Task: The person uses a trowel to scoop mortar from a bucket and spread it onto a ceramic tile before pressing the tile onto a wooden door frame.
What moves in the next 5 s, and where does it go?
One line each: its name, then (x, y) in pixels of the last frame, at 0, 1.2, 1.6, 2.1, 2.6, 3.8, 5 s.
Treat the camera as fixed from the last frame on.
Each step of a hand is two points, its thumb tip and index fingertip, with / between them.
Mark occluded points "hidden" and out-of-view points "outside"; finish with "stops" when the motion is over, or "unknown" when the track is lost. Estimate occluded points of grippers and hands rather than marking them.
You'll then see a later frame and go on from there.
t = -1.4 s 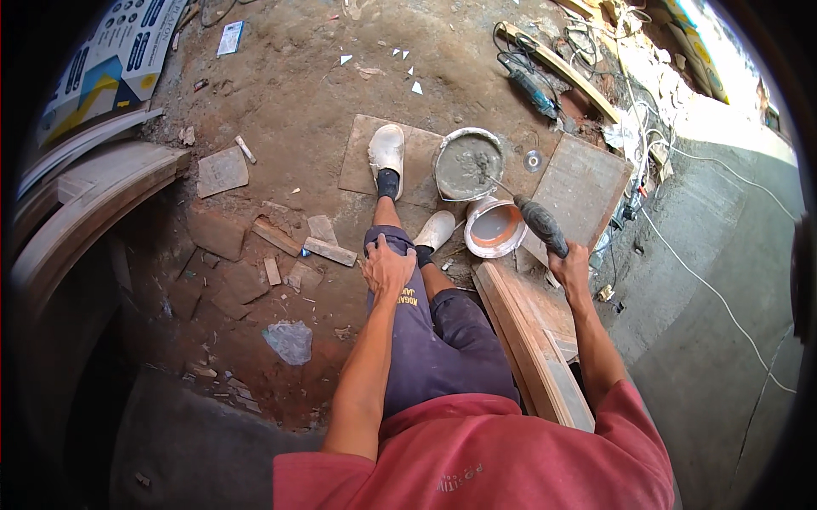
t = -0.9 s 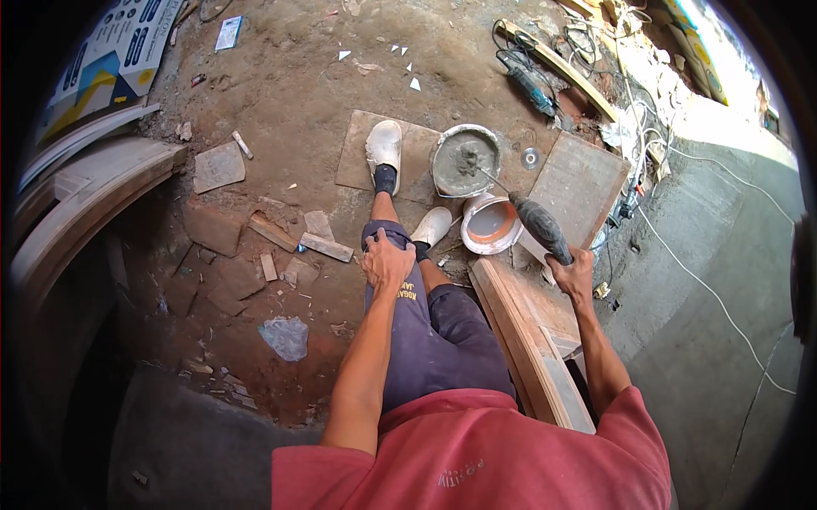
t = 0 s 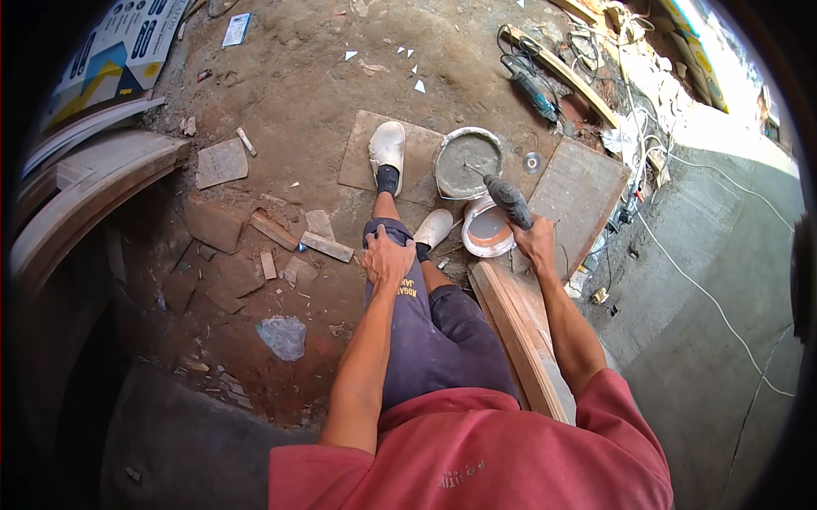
dark gray power drill with mixing paddle: (506, 198) (504, 204) (508, 203) (508, 197) (501, 201) (487, 210) (507, 202)
right hand: (509, 216)/(519, 216) (509, 224)/(522, 228) (510, 221)/(523, 225) (513, 219)/(521, 215) (506, 221)/(516, 221) (506, 232)/(510, 221) (528, 220)/(533, 215)

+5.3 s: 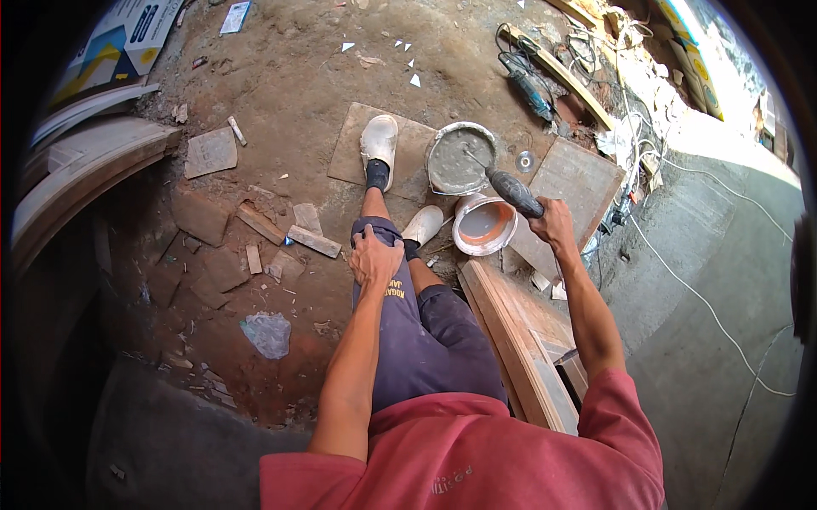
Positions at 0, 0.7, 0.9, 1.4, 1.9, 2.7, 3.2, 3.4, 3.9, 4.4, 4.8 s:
dark gray power drill with mixing paddle: (512, 191) (511, 193) (513, 195) (517, 187) (514, 186) (514, 185) (507, 197) (504, 203) (507, 200) (505, 207) (506, 208)
right hand: (532, 210)/(535, 207) (535, 213)/(538, 209) (537, 212)/(539, 207) (529, 206)/(536, 204) (523, 209)/(532, 207) (526, 203)/(531, 200) (519, 216)/(529, 218) (515, 222)/(525, 223) (512, 220)/(522, 221) (508, 226)/(519, 228) (507, 227)/(516, 228)

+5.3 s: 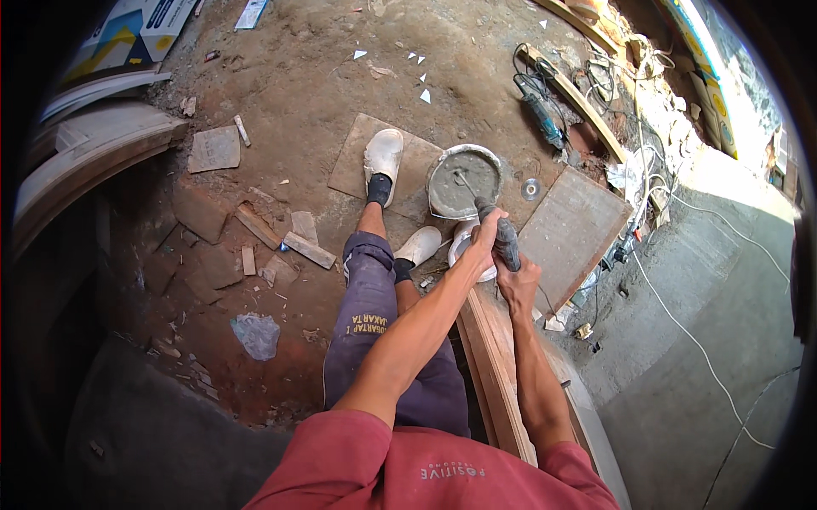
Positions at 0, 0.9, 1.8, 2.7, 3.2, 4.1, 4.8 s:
dark gray power drill with mixing paddle: (502, 232) (510, 234) (510, 240) (508, 250) (501, 249) (496, 246) (495, 235)
left hand: (499, 210)/(501, 221) (515, 211)/(514, 224) (514, 217)/(512, 228) (508, 225)/(511, 237) (502, 228)/(504, 239) (494, 221)/(499, 233) (497, 212)/(497, 225)
right hand: (496, 251)/(505, 254) (507, 252)/(516, 257) (506, 258)/(514, 263) (504, 272)/(513, 277) (500, 273)/(508, 278) (491, 271)/(499, 272) (489, 254)/(499, 258)

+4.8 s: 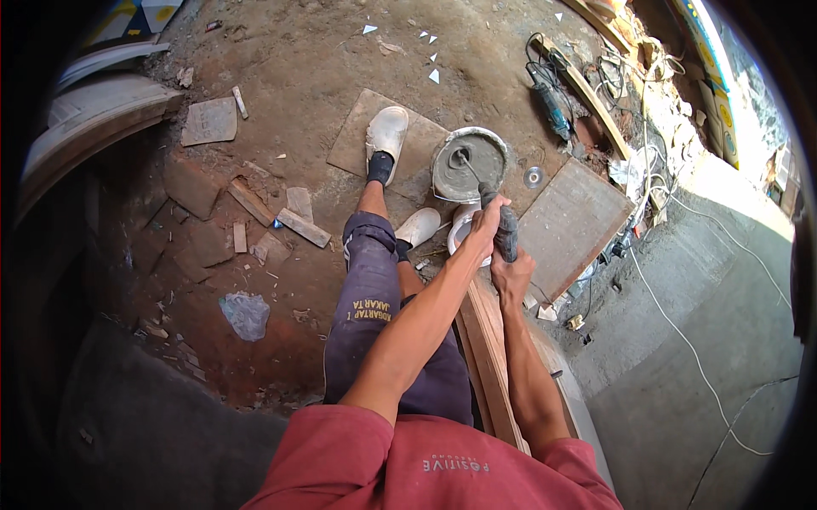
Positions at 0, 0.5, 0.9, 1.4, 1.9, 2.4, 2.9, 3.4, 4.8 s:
dark gray power drill with mixing paddle: (503, 219) (510, 215) (517, 215) (522, 228) (511, 230) (508, 232) (507, 226) (511, 222) (517, 229)
left hand: (507, 197)/(505, 210) (514, 195)/(513, 207) (521, 196)/(519, 208) (526, 205)/(523, 217) (511, 210)/(514, 219) (509, 208)/(509, 220) (509, 205)/(509, 218) (513, 198)/(513, 212) (522, 205)/(520, 217)
right hand: (496, 239)/(505, 243) (503, 234)/(512, 241) (510, 233)/(519, 242) (514, 243)/(523, 249) (507, 254)/(514, 260) (502, 255)/(510, 261) (502, 248)/(510, 255) (504, 245)/(512, 248) (512, 249)/(518, 254)

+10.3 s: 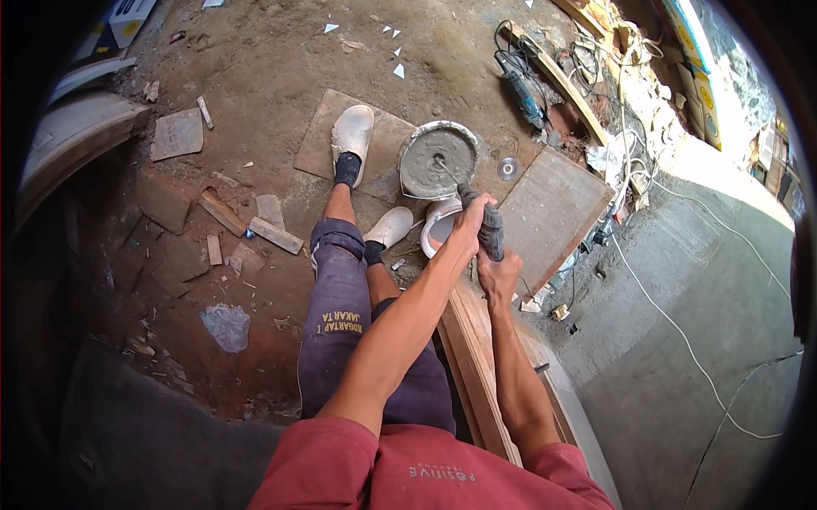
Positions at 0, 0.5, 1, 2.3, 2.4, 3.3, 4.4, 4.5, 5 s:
dark gray power drill with mixing paddle: (488, 221) (484, 226) (483, 225) (475, 214) (473, 212) (487, 211) (499, 213) (501, 220) (499, 228)

